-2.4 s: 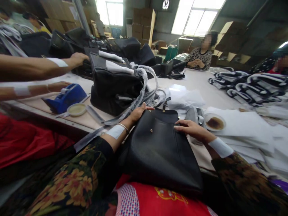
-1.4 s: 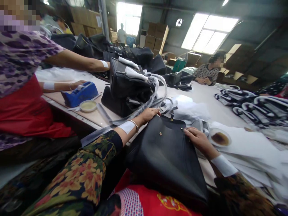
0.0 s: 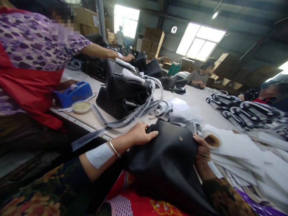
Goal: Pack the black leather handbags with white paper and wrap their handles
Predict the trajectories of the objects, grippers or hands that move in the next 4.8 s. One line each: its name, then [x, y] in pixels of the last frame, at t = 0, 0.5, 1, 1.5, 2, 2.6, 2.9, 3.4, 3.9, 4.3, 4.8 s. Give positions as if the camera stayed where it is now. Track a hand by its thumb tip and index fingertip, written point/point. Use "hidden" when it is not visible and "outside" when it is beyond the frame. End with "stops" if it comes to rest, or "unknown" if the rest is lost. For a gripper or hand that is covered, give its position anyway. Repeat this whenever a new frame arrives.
black leather handbag: [167, 161] [165, 162] [167, 159] [170, 165] [172, 165] [175, 168] [171, 163] [174, 167] [166, 167] [167, 163] [168, 162]
left hand: [158, 133]/[150, 130] [155, 138]/[152, 134] [155, 123]/[156, 122] [192, 149]/[199, 132] [187, 143]/[194, 143] [201, 143]/[198, 143] [198, 141]/[194, 139] [195, 136]/[188, 137] [196, 139]/[190, 139] [191, 132]/[188, 127] [153, 149]/[146, 150]
right hand: [193, 137]/[194, 140] [191, 132]/[190, 136] [188, 127]/[185, 128] [199, 118]/[192, 124] [199, 196]/[206, 198] [205, 199]/[207, 198] [195, 183]/[192, 173] [202, 193]/[201, 194] unknown

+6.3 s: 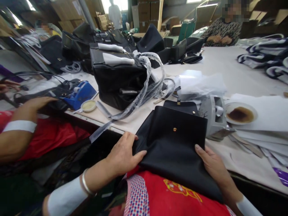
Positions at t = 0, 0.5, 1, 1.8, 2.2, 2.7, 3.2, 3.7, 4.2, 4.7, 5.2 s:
black leather handbag: [173, 147] [167, 136] [167, 140] [168, 145] [168, 143] [169, 143] [171, 145] [175, 134] [171, 138] stops
right hand: [194, 144]/[188, 141] [199, 142]/[186, 138] [197, 141]/[189, 139] [192, 142]/[186, 142] [192, 141]/[187, 141] [192, 141]/[187, 142] [186, 135]/[186, 121] [213, 144]/[211, 134] [229, 114]/[223, 109] [201, 84]/[194, 77] [182, 89]/[179, 88]

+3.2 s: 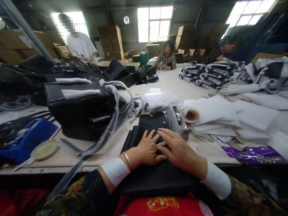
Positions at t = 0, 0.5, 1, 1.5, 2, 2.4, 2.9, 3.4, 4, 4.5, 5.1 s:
black leather handbag: [154, 163] [155, 150] [152, 155] stops
left hand: [166, 159]/[169, 141] [164, 154]/[169, 140] [165, 158]/[169, 141] unknown
right hand: [161, 147]/[159, 134] [183, 148]/[179, 139] [181, 121]/[177, 119] [161, 100]/[156, 96] [150, 107]/[148, 106] [148, 106]/[149, 107] [149, 106]/[149, 107] [150, 107]/[148, 106] [149, 107]/[150, 107] [149, 106]/[150, 107] [160, 106]/[160, 107]

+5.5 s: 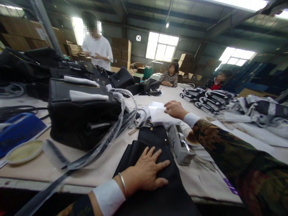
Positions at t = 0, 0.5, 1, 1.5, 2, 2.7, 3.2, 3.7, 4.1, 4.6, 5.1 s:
white tissue paper sheet: [160, 114] [157, 116] [168, 154] [161, 148] [153, 157] [150, 160] [152, 157] [150, 160] [153, 159] stops
left hand: [168, 186]/[170, 162] [168, 186]/[170, 162] [159, 177]/[161, 173] [148, 152]/[146, 152] [133, 169]/[130, 176] [130, 168]/[124, 173] [176, 173]/[168, 153] [161, 169]/[158, 151] [157, 173]/[160, 153] [158, 171]/[159, 155] [158, 174]/[162, 155]
right hand: [165, 109]/[166, 111] [160, 119]/[165, 122] [154, 158]/[155, 159] [152, 177]/[151, 171] [164, 180]/[161, 182] [146, 178]/[144, 155] unknown

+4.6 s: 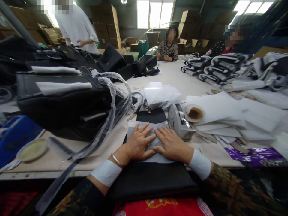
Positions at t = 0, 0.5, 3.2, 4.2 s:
black leather handbag: [152, 167] [152, 167] [152, 167] [149, 173]
white tissue paper sheet: [151, 141] [151, 142] [155, 143] [153, 147]
left hand: [156, 152]/[157, 136] [157, 154]/[161, 136] [157, 157]/[159, 137] [157, 164]/[158, 142]
right hand: [153, 148]/[155, 130] [163, 146]/[161, 135] [157, 116]/[155, 116] [150, 107]/[152, 107]

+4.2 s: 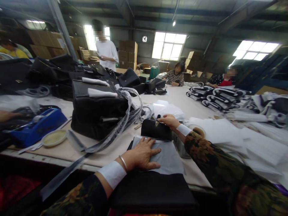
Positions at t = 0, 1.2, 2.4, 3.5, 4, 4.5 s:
black leather handbag: [152, 175] [151, 182] [149, 183] [156, 177] [159, 171] [158, 167]
white tissue paper sheet: [157, 154] [165, 156] [161, 159] stops
white tissue paper sheet: hidden hidden [172, 129] [190, 129] [169, 123] [171, 113]
left hand: [160, 169]/[162, 150] [158, 168]/[163, 151] [136, 155]/[133, 155] [182, 150]/[185, 126] [174, 121]/[173, 119] [182, 121]/[178, 121]
right hand: [157, 119]/[159, 120] [156, 137]/[154, 136] [152, 153]/[151, 152] [154, 168]/[147, 159] [155, 168]/[150, 160] [153, 167]/[148, 157]

